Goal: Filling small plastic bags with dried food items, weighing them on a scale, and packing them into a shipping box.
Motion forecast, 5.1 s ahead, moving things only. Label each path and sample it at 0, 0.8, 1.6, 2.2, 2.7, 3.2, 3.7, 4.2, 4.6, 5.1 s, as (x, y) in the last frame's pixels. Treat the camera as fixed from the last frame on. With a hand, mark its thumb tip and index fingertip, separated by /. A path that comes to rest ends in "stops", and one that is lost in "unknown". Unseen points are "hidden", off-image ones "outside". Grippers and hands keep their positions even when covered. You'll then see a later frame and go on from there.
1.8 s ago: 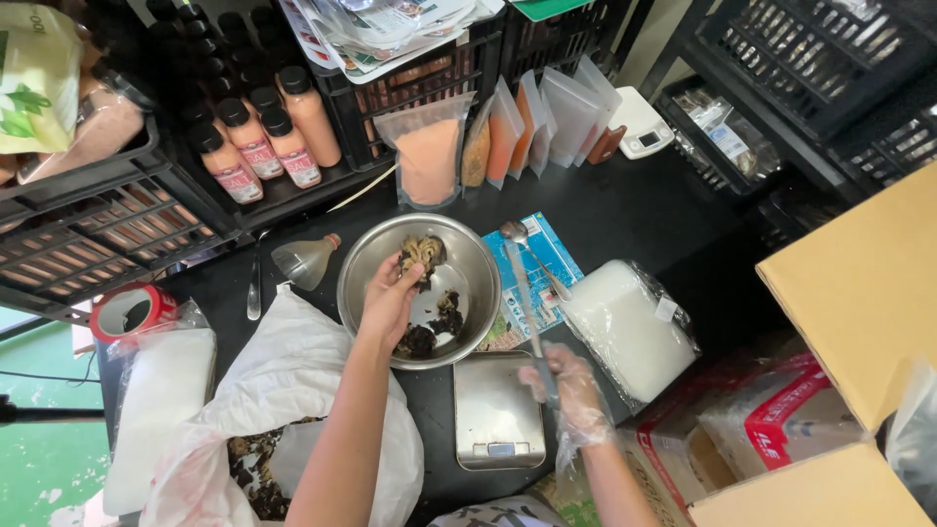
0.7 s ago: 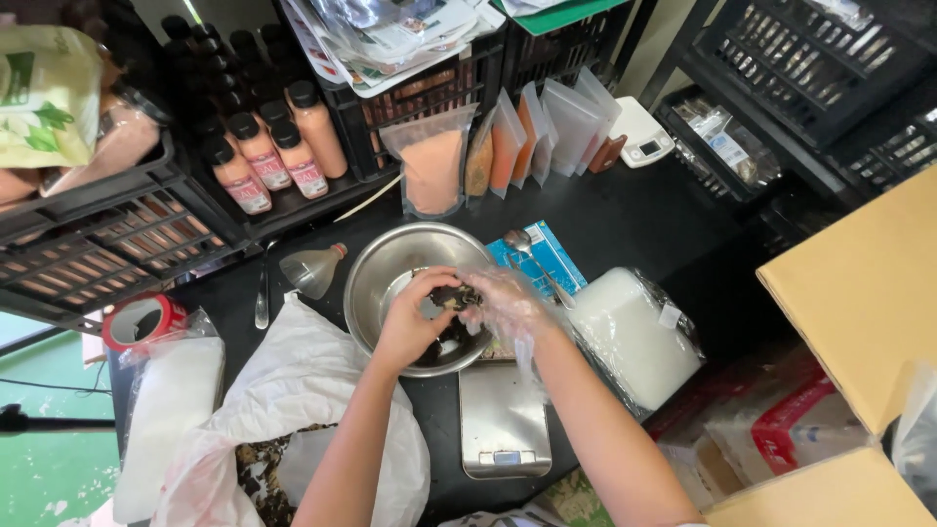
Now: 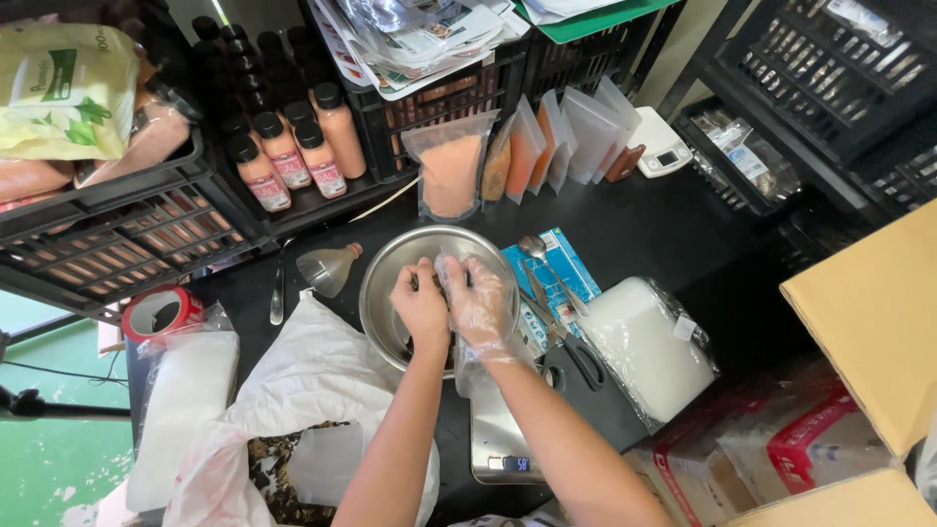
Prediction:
small clear plastic pouch: (325, 461) (325, 461) (325, 461) (325, 461) (325, 461) (325, 461) (310, 468) (296, 474) (337, 487) outside
dark dried food clump: (436, 278) (437, 289) (432, 271) (435, 296) (420, 301) (424, 289) (440, 289) (430, 356) (402, 416) (365, 517)
left hand: (422, 265)/(433, 285) (432, 287)/(443, 286) (409, 270)/(421, 278) (436, 279)/(449, 286) (415, 275)/(417, 285) (415, 273)/(420, 276) (382, 266)/(380, 301) (360, 523)/(380, 416) (359, 495)/(361, 399) outside/(367, 463)
right hand: (444, 260)/(451, 280) (423, 278)/(431, 275) (423, 261)/(435, 269) (412, 277)/(426, 296) (456, 282)/(458, 280) (422, 298)/(423, 267) (459, 294)/(448, 269) (434, 362)/(440, 337) (407, 433)/(407, 382) outside/(361, 489)

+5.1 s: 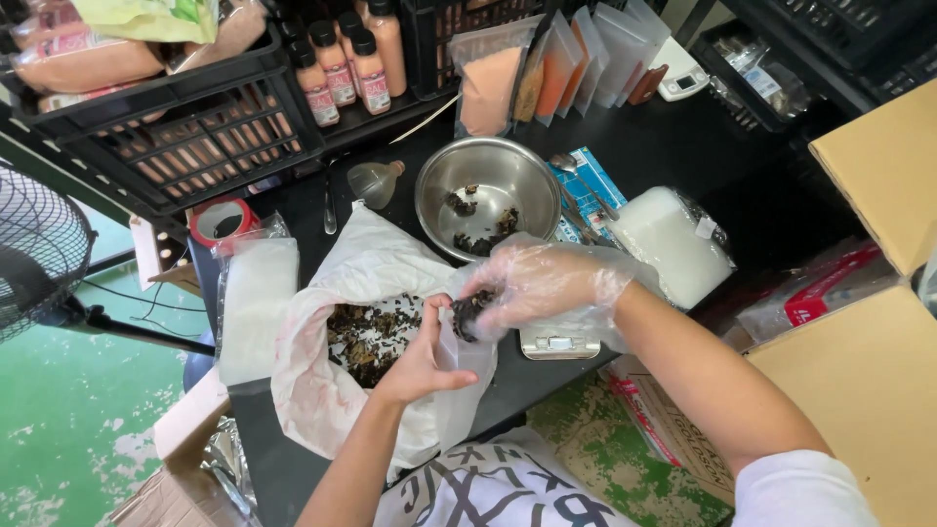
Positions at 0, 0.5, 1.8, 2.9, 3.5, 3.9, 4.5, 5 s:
small clear plastic pouch: (463, 373) (467, 407) (453, 475) (373, 362) (351, 173) (302, 170) (306, 131) (276, 176)
dark dried food clump: (471, 313) (483, 346) (468, 437) (407, 304) hidden hidden hidden hidden
left hand: (468, 374)/(444, 311) (481, 387)/(451, 343) (473, 386)/(500, 361) (376, 194)/(385, 260) (367, 203)/(378, 190) (369, 192)/(363, 152) (370, 165)/(347, 141) (334, 193)/(325, 168)
right hand: (475, 323)/(461, 300) (498, 359)/(477, 340) (478, 417)/(485, 411) (404, 283)/(413, 277) (412, 178)/(417, 180) (388, 219)/(396, 181) (387, 213)/(396, 185) (344, 235)/(361, 215)

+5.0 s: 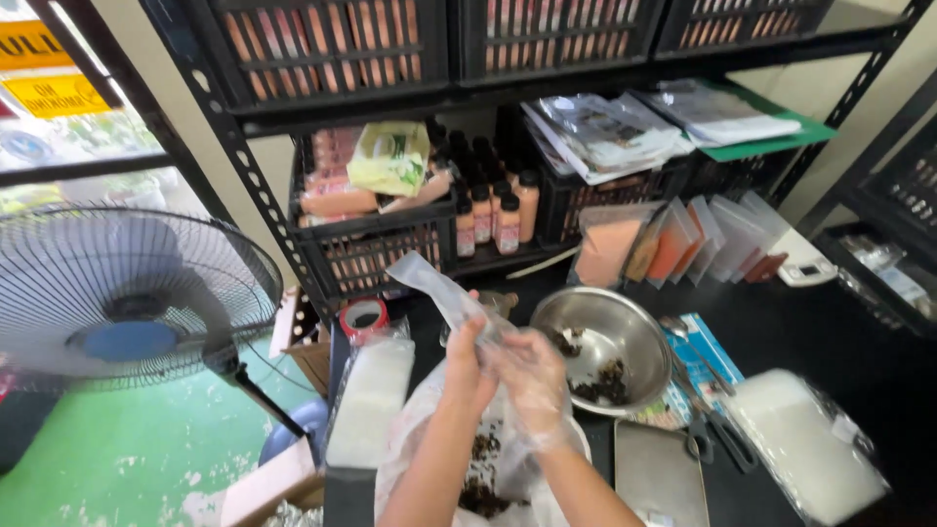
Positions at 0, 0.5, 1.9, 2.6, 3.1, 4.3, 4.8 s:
small clear plastic pouch: (442, 297) (483, 289) (532, 291) (525, 303) (513, 317) (544, 333) (493, 316)
dark dried food clump: hidden hidden hidden (511, 306) (485, 313) (517, 320) (466, 328)
left hand: (481, 318)/(474, 296) (501, 313)/(490, 310) (486, 268)/(502, 267) (478, 308)/(479, 303) (477, 317)/(467, 290) (502, 315)/(502, 291) (463, 307)/(463, 304)
right hand: (487, 355)/(502, 341) (494, 337)/(508, 299) (526, 296)/(553, 300) (558, 321)/(563, 322) (563, 322)/(545, 312) (572, 365)/(547, 307) (597, 314)/(596, 300)

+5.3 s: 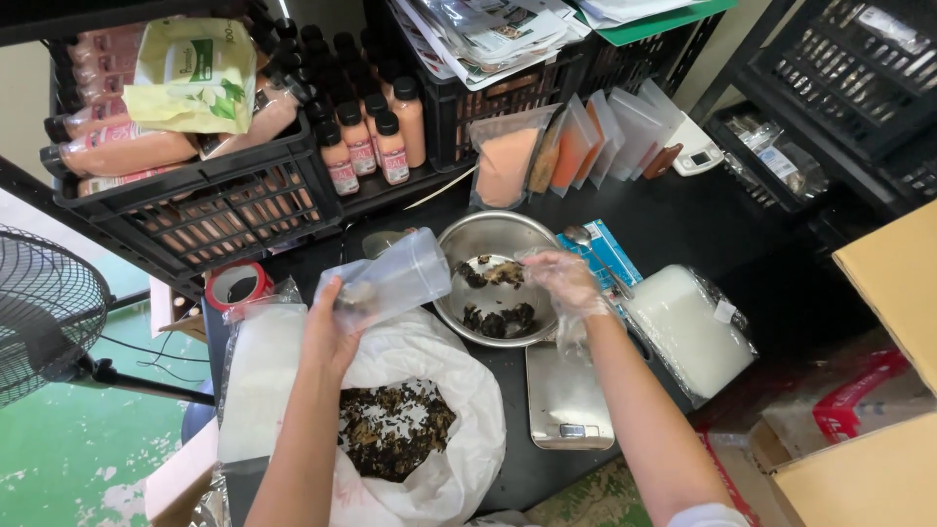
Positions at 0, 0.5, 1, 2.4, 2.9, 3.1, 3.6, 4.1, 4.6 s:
small clear plastic pouch: (387, 281) (412, 291) (426, 304) (706, 417) (735, 397) (720, 388) (691, 439) (631, 427) (597, 414)
dark dried food clump: (356, 297) (381, 304) (393, 314) hidden hidden hidden hidden hidden hidden
tan dried food piece: (505, 272) (481, 273) (437, 315) hidden hidden hidden hidden hidden hidden
left hand: (339, 273)/(347, 274) (367, 278)/(370, 274) (384, 289)/(379, 281) (581, 414)/(574, 380) (604, 400)/(609, 354) (605, 405)/(600, 362) (503, 431)/(495, 417) (515, 447)/(505, 443) (502, 435)/(496, 434)
right hand: (530, 281)/(518, 261) (507, 274)/(502, 261) (484, 309)/(480, 299) (742, 418)/(750, 419) (755, 407)/(764, 404) (734, 395)/(744, 392) (702, 434)/(707, 429) (637, 436)/(642, 426) (652, 439)/(652, 418)

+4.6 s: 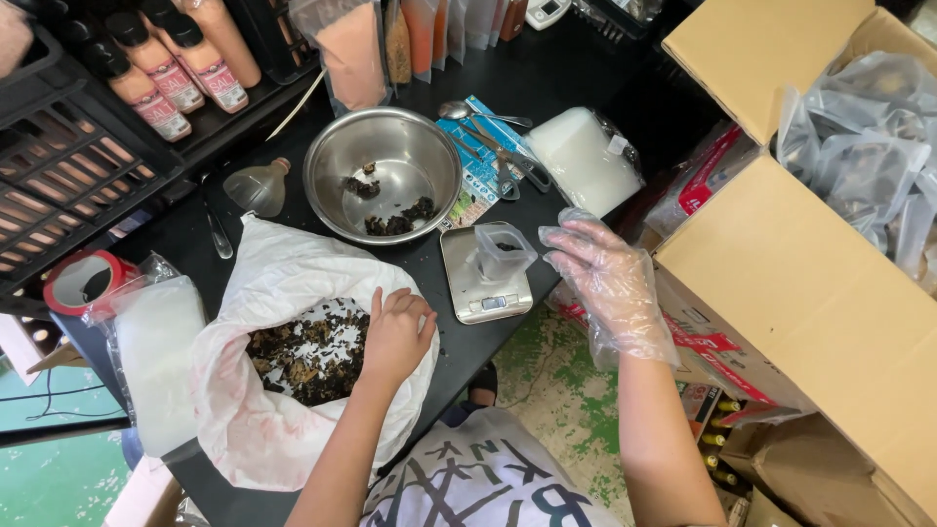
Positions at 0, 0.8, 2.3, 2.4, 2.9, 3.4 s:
small clear plastic pouch: (501, 255) (471, 296) (425, 379) (421, 382) (341, 371) (357, 336)
left hand: (434, 317)/(428, 319) (479, 342)/(450, 279) (424, 346)/(418, 325) (431, 370)/(428, 356) (337, 354)/(344, 343) (382, 324)/(357, 301)
right hand: (552, 258)/(547, 240) (504, 289)/(499, 287) (413, 328)/(404, 331) (411, 322)/(397, 323) (377, 190)/(348, 172) (368, 185)/(359, 182)

